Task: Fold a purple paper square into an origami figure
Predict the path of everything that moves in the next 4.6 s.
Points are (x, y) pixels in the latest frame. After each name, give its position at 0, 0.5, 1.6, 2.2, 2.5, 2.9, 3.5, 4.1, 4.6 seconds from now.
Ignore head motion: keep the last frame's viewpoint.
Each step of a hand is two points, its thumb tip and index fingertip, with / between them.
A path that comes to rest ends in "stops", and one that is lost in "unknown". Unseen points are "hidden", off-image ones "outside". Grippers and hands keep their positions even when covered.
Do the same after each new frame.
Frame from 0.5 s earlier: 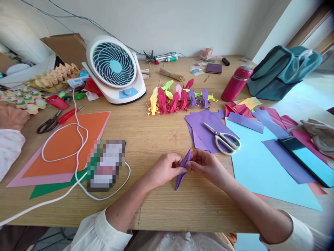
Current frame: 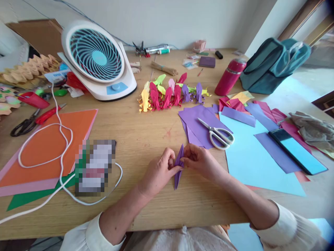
left hand: (180, 167)/(174, 161) (180, 172)/(184, 170) (175, 179)/(186, 172) (178, 178)/(184, 172) (177, 179)/(185, 170) (178, 178)/(185, 170) stops
right hand: (182, 160)/(188, 160) (182, 159)/(183, 157) (186, 161)/(182, 163) (189, 161)/(184, 167) (189, 163)/(186, 169) (191, 164)/(187, 169) (199, 168)/(191, 169) (203, 175)/(193, 170) (197, 166)/(194, 166)

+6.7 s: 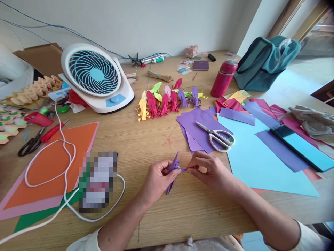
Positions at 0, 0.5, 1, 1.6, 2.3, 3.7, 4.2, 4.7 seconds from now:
folded purple origami figure: (173, 169) (173, 171) (174, 170) (178, 173) (181, 167) (181, 163) stops
left hand: (181, 170)/(177, 173) (182, 172)/(179, 176) (183, 172)/(181, 175) (184, 178)/(185, 171) (177, 182)/(184, 175) (175, 179)/(185, 168) stops
right hand: (190, 168)/(189, 172) (190, 172)/(193, 176) (188, 174)/(189, 177) (190, 173)/(184, 175) (191, 168)/(186, 170) (185, 160)/(188, 162) (186, 158)/(188, 161) (188, 162)/(189, 164)

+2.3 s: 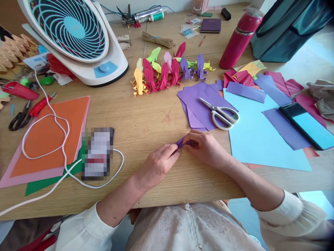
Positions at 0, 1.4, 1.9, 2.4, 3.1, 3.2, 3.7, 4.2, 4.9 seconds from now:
right hand: (189, 145)/(184, 146) (183, 137)/(186, 139) (185, 135)/(187, 138) (187, 139)/(187, 140) (186, 136)/(188, 139) (186, 136)/(189, 140) (192, 146)/(189, 151) (192, 155)/(190, 157) (195, 155)/(192, 157)

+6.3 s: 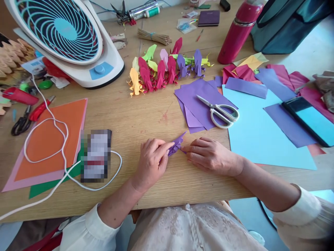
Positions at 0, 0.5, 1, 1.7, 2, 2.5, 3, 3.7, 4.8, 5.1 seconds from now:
left hand: (167, 151)/(175, 144) (173, 151)/(179, 148) (176, 155)/(180, 147) (174, 152)/(174, 145) (177, 154)/(178, 144) (176, 153)/(179, 149) (172, 156)/(177, 152) (172, 161)/(178, 150) (172, 160)/(180, 147) (174, 159)/(180, 147)
right hand: (190, 158)/(192, 160) (191, 158)/(192, 160) (197, 144)/(198, 147) (195, 141)/(195, 144) (191, 144)/(187, 142) (187, 147)/(180, 149) (187, 148)/(182, 150) (189, 153)/(187, 155) (192, 166)/(186, 153) (201, 171)/(193, 157)

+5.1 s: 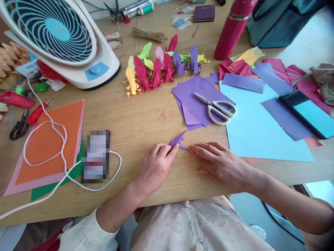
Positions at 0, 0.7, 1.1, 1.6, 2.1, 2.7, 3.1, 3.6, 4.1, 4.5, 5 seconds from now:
folded purple origami figure: (177, 142) (179, 140) (179, 136) (167, 120) (170, 129) (170, 135) (170, 131) (169, 134) (170, 144) (173, 152) (175, 148)
left hand: (173, 156)/(179, 145) (172, 148)/(174, 148) (169, 143)/(172, 144) (162, 125)/(166, 123) (174, 134)/(172, 131) (173, 136)/(171, 132) (162, 135)/(165, 136) (161, 134)/(166, 132) (170, 143)/(172, 144) (169, 145)/(172, 148) (171, 148)/(174, 147)
right hand: (200, 168)/(192, 154) (206, 142)/(197, 137) (205, 133)/(196, 132) (181, 134)/(178, 133) (169, 132)/(173, 134) (173, 136)/(174, 132) (174, 134)/(171, 129) (173, 135)/(174, 130) (178, 139)/(173, 130) (183, 151)/(174, 152) (183, 139)/(178, 138)

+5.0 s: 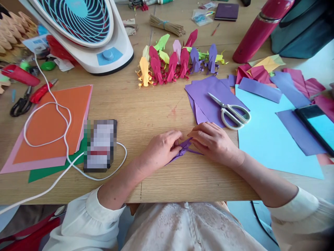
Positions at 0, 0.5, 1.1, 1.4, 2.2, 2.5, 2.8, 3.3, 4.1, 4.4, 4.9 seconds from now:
folded purple origami figure: (184, 147) (181, 142) (179, 142) stops
left hand: (179, 147)/(183, 145) (181, 145)/(177, 146) (176, 143)/(174, 142) (176, 143)/(173, 142) (175, 141)/(174, 142) (175, 142)/(175, 144) (176, 142)/(176, 144) (177, 143)/(175, 145) (176, 149)/(177, 150) (175, 154)/(179, 148) (172, 157)/(177, 151)
right hand: (193, 138)/(188, 138) (183, 162)/(179, 159) (189, 157)/(182, 151) (190, 158)/(182, 152) (189, 155)/(182, 152) (189, 154)/(181, 152) (190, 154)/(181, 153) (190, 153)/(182, 153) (190, 152)/(183, 155) (190, 153)/(181, 152) (186, 153)/(180, 149)

